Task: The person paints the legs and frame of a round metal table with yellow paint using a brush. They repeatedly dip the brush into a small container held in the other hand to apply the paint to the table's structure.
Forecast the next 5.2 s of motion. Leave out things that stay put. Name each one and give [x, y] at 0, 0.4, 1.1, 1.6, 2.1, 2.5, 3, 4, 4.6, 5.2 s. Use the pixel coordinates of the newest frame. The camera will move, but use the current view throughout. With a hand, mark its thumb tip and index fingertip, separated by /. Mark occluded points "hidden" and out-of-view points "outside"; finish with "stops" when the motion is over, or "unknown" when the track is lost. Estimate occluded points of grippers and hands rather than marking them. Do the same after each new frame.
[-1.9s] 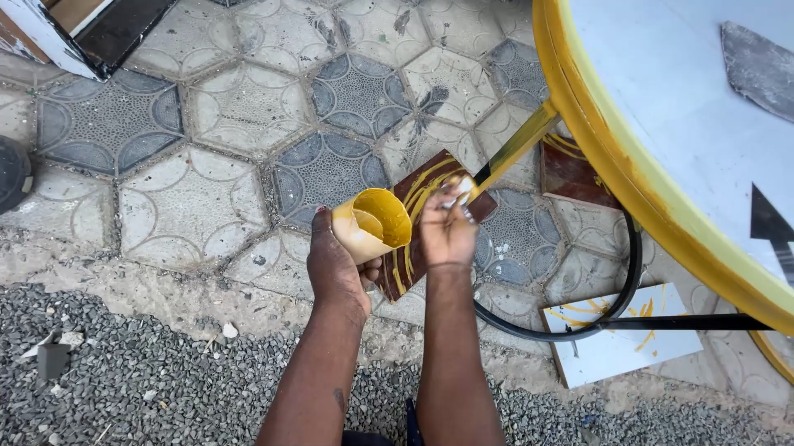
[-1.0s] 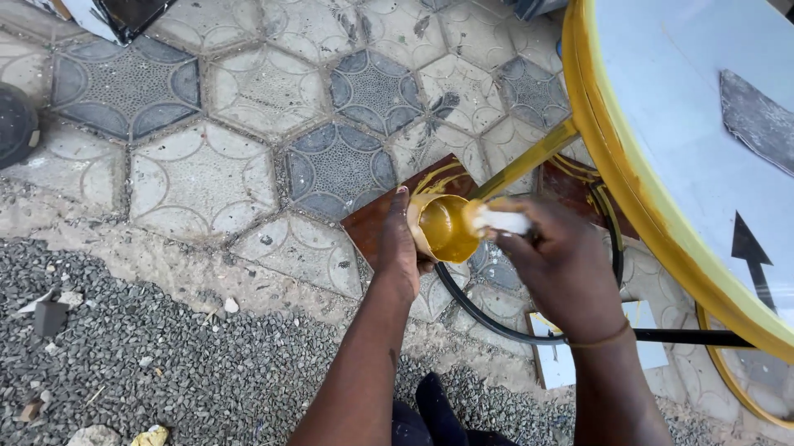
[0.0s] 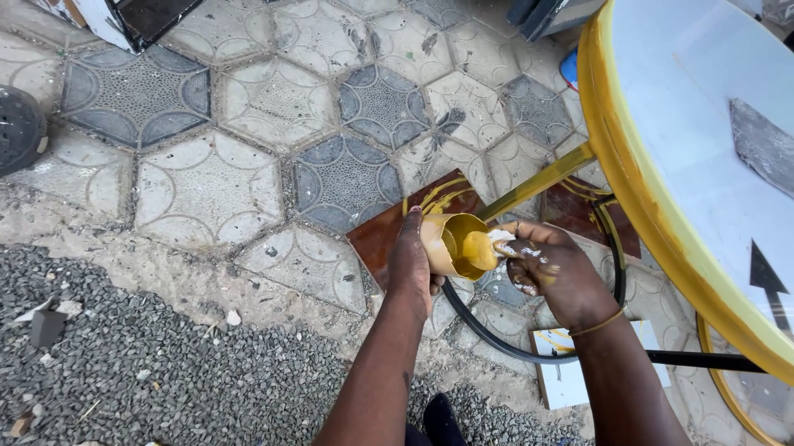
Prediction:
small cut-off plastic cup of yellow paint: [453, 244] [465, 246] [476, 267] [597, 324] [787, 41] [644, 137] [586, 165] outside [451, 68] [544, 49]
white sponge paint dauber with yellow tip: [486, 248] [497, 254] [517, 291] [789, 335] outside outside [778, 182] outside [546, 15] [610, 51]
left hand: [417, 207]/[436, 239] [434, 207]/[452, 242] [463, 218]/[454, 254] [484, 255]/[546, 314] outside/[618, 57] [538, 74]/[527, 118] [486, 117]/[531, 167] outside [354, 36]/[407, 82] [451, 32]/[495, 71]
right hand: [513, 246]/[494, 238] [520, 246]/[506, 238] [530, 267]/[521, 275] [765, 278]/outside outside outside [783, 117]/[695, 156] outside outside/[527, 32] [612, 18]/[590, 49]

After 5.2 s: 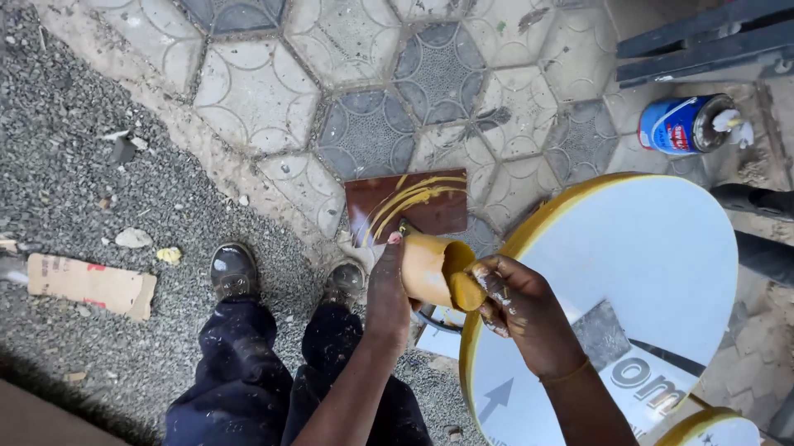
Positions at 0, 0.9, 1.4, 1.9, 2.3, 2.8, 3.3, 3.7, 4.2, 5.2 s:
small cut-off plastic cup of yellow paint: [437, 270] [406, 280] [404, 278] [401, 281] [385, 299] [353, 324] [355, 325] [358, 315] [371, 300] [388, 265]
white sponge paint dauber with yellow tip: [469, 290] [519, 220] [539, 206] [534, 201] [490, 262] [401, 386] [358, 341] [368, 328] [404, 317] [503, 293]
left hand: [394, 237]/[419, 252] [369, 251]/[398, 269] [367, 253]/[395, 269] [358, 260]/[385, 266] [342, 273]/[372, 280] [304, 289]/[341, 299] [319, 293]/[358, 313] [321, 279]/[360, 302] [334, 256]/[353, 297] [352, 234]/[373, 236]
right hand: [483, 276]/[470, 276] [512, 227]/[524, 205] [539, 214]/[553, 195] [526, 210]/[555, 203] [465, 343]/[465, 347] [393, 403]/[409, 373] [360, 357]/[368, 330] [366, 338]/[372, 319] [432, 305]/[413, 299] [520, 277]/[503, 260]

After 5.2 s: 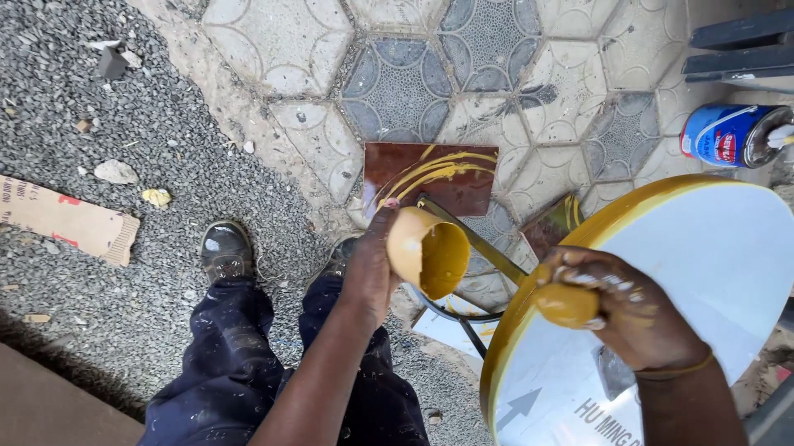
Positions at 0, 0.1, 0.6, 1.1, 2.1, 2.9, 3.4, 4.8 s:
small cut-off plastic cup of yellow paint: [428, 251] [422, 250] [392, 250] [380, 237] [418, 252] [415, 231] [414, 234] [373, 210]
white sponge paint dauber with yellow tip: [566, 304] [594, 283] [502, 215] [526, 214] [483, 228] [462, 214] [530, 251] hidden
left hand: [393, 209]/[411, 215] [387, 208]/[404, 212] [352, 218]/[375, 220] [337, 191]/[366, 202] [384, 218]/[403, 228] [396, 206]/[405, 227] [390, 204]/[407, 219] [337, 192]/[360, 200]
right hand: [590, 289]/[571, 265] [620, 258]/[589, 243] [509, 199]/[493, 206] [540, 211]/[515, 211] [489, 227]/[489, 227] [462, 208]/[464, 211] [528, 250]/[527, 259] [460, 234]/[455, 228]

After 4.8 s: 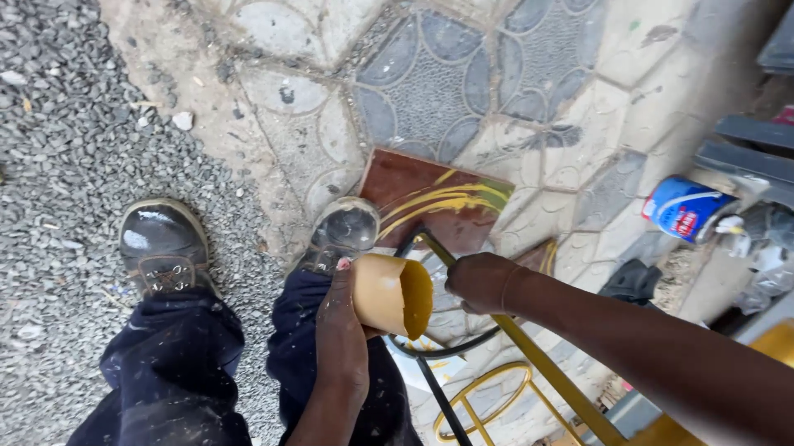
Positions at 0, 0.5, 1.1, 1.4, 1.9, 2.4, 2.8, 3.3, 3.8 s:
small cut-off plastic cup of yellow paint: [392, 296] [391, 282] [397, 271] [394, 271] [397, 271] [407, 270] stops
white sponge paint dauber with yellow tip: hidden [493, 283] [447, 300] [427, 282] [419, 267] [447, 294] [440, 301] [454, 308] [510, 271]
left hand: [343, 262]/[367, 267] [340, 249]/[363, 249] [343, 237]/[377, 231] [347, 241]/[387, 233] [354, 242]/[390, 232] [351, 233]/[372, 231] [363, 225]/[390, 243] [354, 224]/[374, 240] [361, 224]/[383, 237]
right hand: [465, 304]/[457, 291] [488, 289]/[483, 282] [454, 313]/[444, 297] [432, 298]/[433, 276] [428, 288]/[420, 261] [480, 291]/[451, 270] [469, 281]/[439, 276] [464, 285]/[446, 285] [524, 258]/[520, 270]

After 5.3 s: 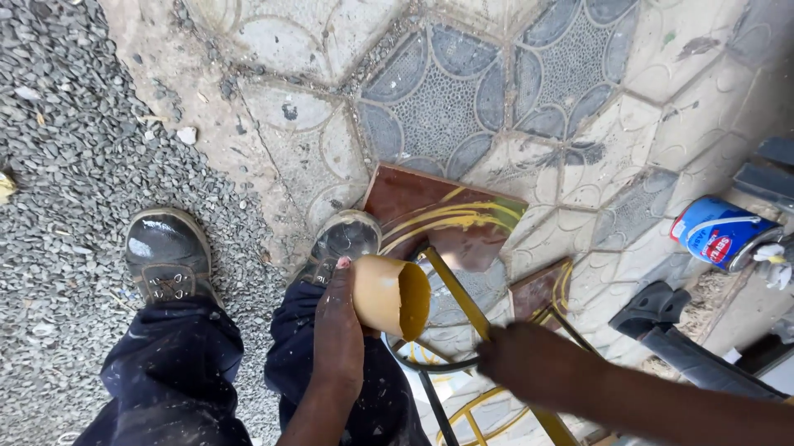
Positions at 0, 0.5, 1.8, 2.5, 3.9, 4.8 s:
small cut-off plastic cup of yellow paint: [392, 296] [387, 292] [388, 289] [384, 289] [420, 310] [385, 316]
white sponge paint dauber with yellow tip: hidden [446, 234] [455, 259] [548, 414] [588, 441] [413, 324]
left hand: [343, 260]/[368, 276] [337, 258]/[363, 269] [338, 253]/[364, 263] [334, 252]/[357, 259] [376, 257]/[401, 289] [332, 270]/[380, 271]
right hand: [501, 369]/[505, 377] [457, 246]/[456, 245] [456, 264]/[459, 266] [564, 417]/[554, 419] [596, 433]/[584, 440] [414, 351]/[426, 326]

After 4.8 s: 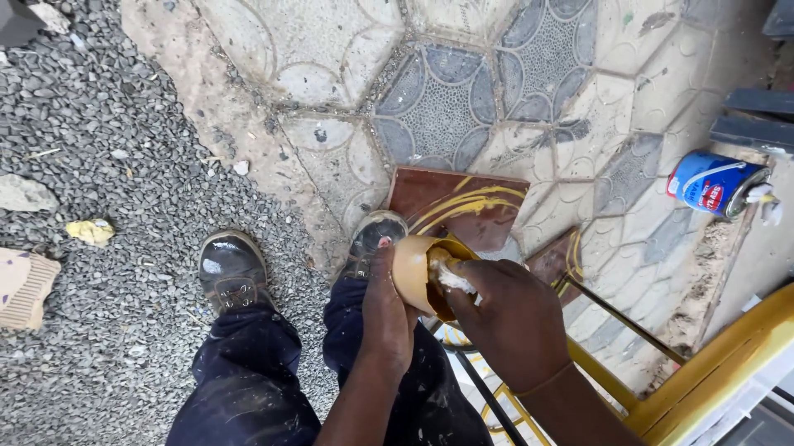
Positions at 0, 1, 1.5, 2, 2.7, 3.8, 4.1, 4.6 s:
small cut-off plastic cup of yellow paint: [427, 274] [432, 274] [441, 275] [473, 279] [486, 293] [484, 282] [484, 276] [475, 270]
white sponge paint dauber with yellow tip: [450, 274] [473, 291] [488, 319] [519, 302] [636, 352] [544, 286] [627, 371] [556, 331]
left hand: [384, 243]/[415, 243] [381, 240]/[409, 253] [390, 243]/[414, 249] [429, 275]/[430, 245] [440, 258]/[458, 270] [446, 236]/[467, 258] [441, 237]/[461, 244] [430, 233]/[453, 234]
right hand: [455, 292]/[460, 275] [510, 286]/[501, 261] [495, 288]/[482, 295] [526, 304]/[516, 289] [648, 367]/[632, 359] [545, 273]/[550, 282] [635, 359]/[630, 360] [562, 331]/[563, 328]

